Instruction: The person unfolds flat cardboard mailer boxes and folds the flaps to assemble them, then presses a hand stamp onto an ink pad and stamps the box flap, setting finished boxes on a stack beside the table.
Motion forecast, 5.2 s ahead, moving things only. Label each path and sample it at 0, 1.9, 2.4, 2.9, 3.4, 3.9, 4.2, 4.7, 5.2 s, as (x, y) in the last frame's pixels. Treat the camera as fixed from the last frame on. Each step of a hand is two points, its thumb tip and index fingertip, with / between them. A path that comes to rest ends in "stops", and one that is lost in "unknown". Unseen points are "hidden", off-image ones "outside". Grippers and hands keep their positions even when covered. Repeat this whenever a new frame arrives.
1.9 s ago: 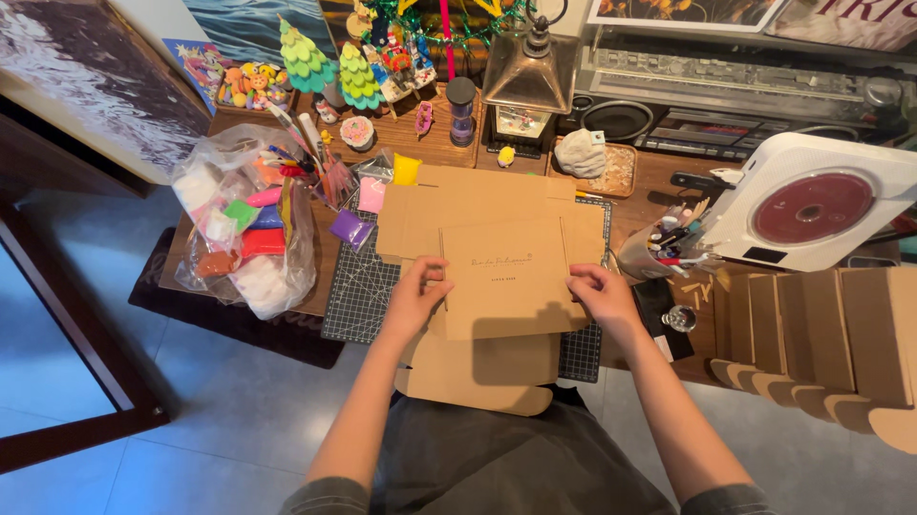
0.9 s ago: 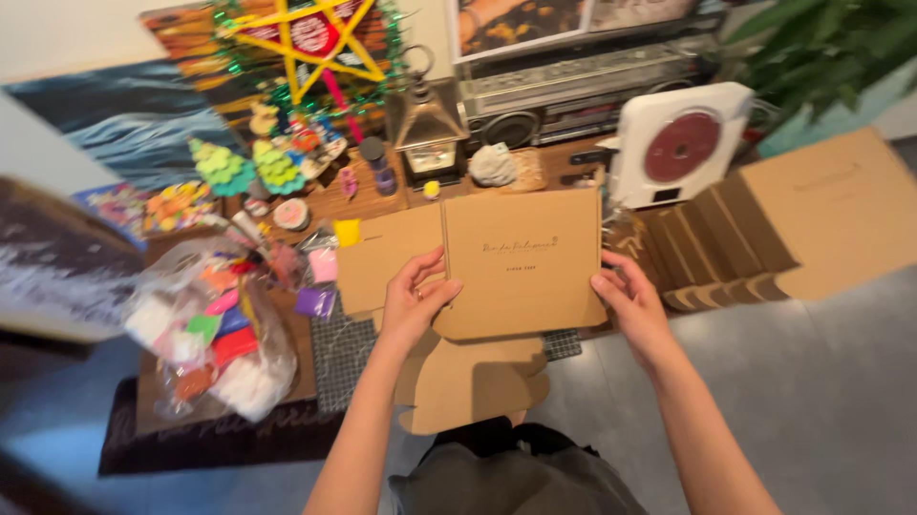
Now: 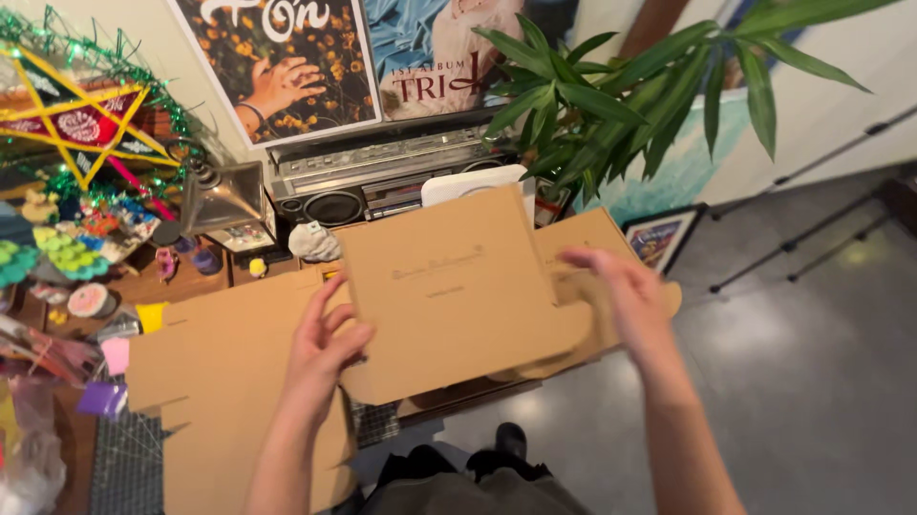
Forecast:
assembled cardboard mailer box with logo: (451, 293) (545, 280) stops
flat die-cut cardboard box blank: (236, 386) (236, 386) (275, 389) (285, 393) (290, 392) (291, 391) (292, 390) stops
left hand: (368, 331)/(344, 276) (250, 371)/(231, 342) (193, 348)/(134, 321) (200, 360)/(157, 342) (206, 394)/(166, 329) (182, 418)/(192, 317) (186, 419)/(200, 316) (192, 420)/(204, 319) (194, 421)/(209, 319)

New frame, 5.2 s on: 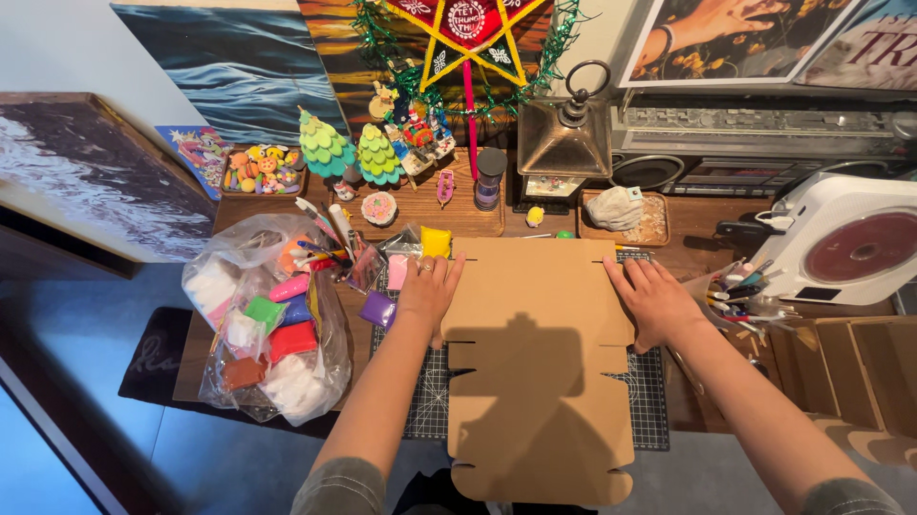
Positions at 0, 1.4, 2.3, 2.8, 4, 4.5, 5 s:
left hand: (428, 347)/(459, 252) (436, 340)/(458, 255) (455, 365)/(449, 346) (449, 368)/(447, 362) (448, 375)/(445, 363) (448, 376)/(445, 364) (441, 372)/(434, 363)
right hand: (645, 348)/(609, 257) (620, 349)/(589, 270) (620, 366)/(623, 357) (725, 366)/(779, 354) (745, 354)/(776, 344) (749, 353)/(775, 345) (763, 356)/(773, 348)

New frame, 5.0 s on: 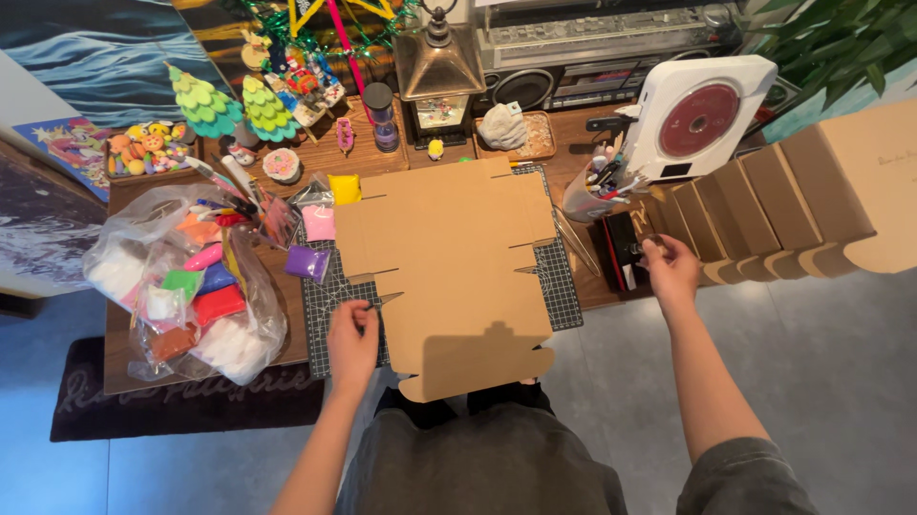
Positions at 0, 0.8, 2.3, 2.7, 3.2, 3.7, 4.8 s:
black and red hand stamp with clear knob: (635, 250) (609, 235) (518, 258) (512, 286) (522, 279) (487, 307) (476, 317)
black rectangular ink pad cover: (612, 257) (566, 255) (612, 250) stops
left hand: (377, 309)/(370, 303) (570, 262)/(568, 246) (392, 339)/(378, 318) (418, 359)/(388, 330) (422, 407)/(401, 372) (421, 406)/(402, 373) (404, 359)/(402, 341)
right hand: (642, 229)/(650, 223) (662, 213)/(645, 207) (531, 284)/(530, 252) (527, 310)/(523, 279) (538, 303)/(533, 273) (500, 333)/(493, 301) (477, 343)/(472, 311)

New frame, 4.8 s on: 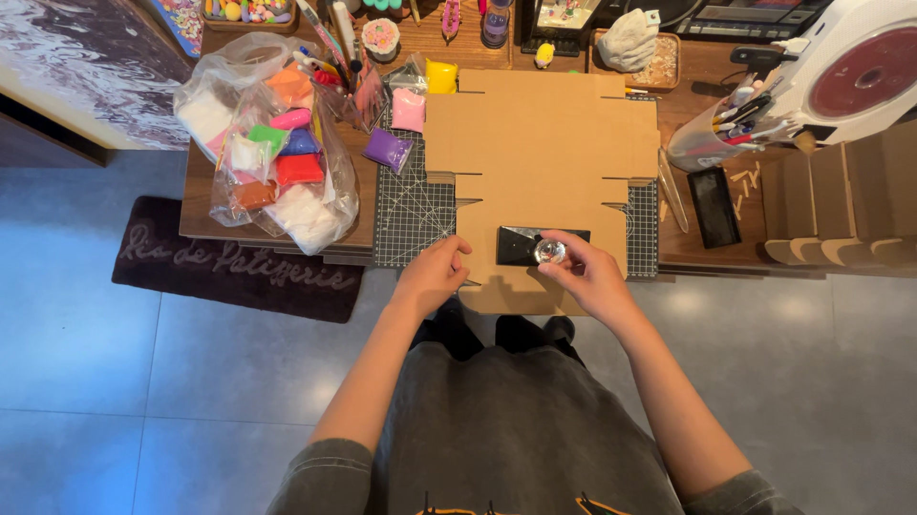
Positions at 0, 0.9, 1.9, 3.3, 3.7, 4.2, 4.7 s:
left hand: (464, 270)/(465, 253) (508, 270)/(512, 223) stops
right hand: (543, 270)/(544, 238) (549, 265)/(549, 232) (611, 258)/(598, 239) (602, 262)/(586, 244) (602, 261)/(585, 243) (601, 261)/(585, 242) (601, 257)/(596, 232)

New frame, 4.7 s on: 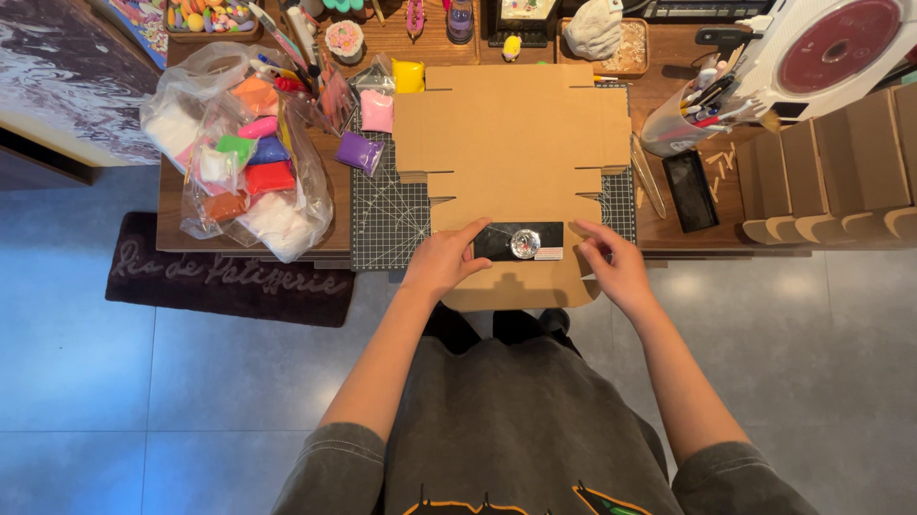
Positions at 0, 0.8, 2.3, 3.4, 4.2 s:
black and red hand stamp with clear knob: (519, 242) (519, 242) (517, 242) (520, 261) (524, 280)
left hand: (487, 268)/(488, 218) (487, 268)/(487, 220) (479, 255)/(476, 224) (480, 271)/(478, 246) (476, 292)/(481, 276)
right hand: (581, 247)/(575, 223) (550, 267)/(553, 220) (551, 265)/(553, 221) (556, 273)/(560, 239) (559, 311)/(566, 281)

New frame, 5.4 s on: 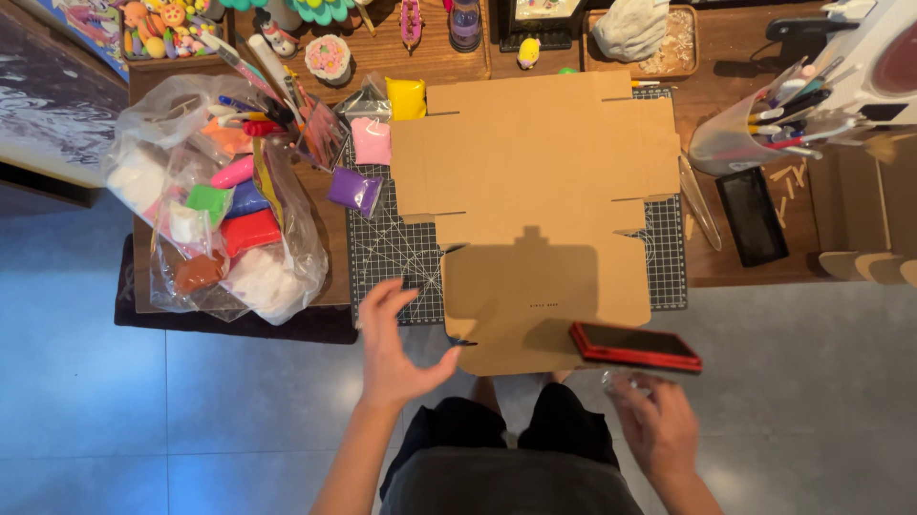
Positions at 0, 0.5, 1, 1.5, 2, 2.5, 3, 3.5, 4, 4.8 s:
flat die-cut cardboard box blank: (539, 222) (539, 222) (539, 222) (539, 222) (539, 222) (539, 222) (539, 222) (536, 229) (537, 219) (564, 219)
black and red hand stamp with clear knob: (635, 352) (624, 175) (596, 180) (600, 183) (607, 180) (610, 189) (663, 200) (766, 255) (751, 225) (761, 241)
left hand: (456, 344)/(414, 291) (479, 255)/(479, 222) (454, 232)/(449, 191) (444, 229)/(435, 198) (469, 245)/(432, 203) (471, 257)/(433, 214) (471, 263)/(435, 222) (470, 297)/(437, 281) (462, 289)/(431, 280) (472, 294)/(450, 266)
right hand: (615, 395)/(618, 377) (601, 242)/(610, 218) (584, 227)/(592, 211) (584, 228)/(593, 210) (580, 235)/(589, 216) (579, 242)/(589, 221) (631, 263)/(645, 237) (746, 297)/(761, 267) (775, 259)/(775, 235) (822, 236)/(813, 243)

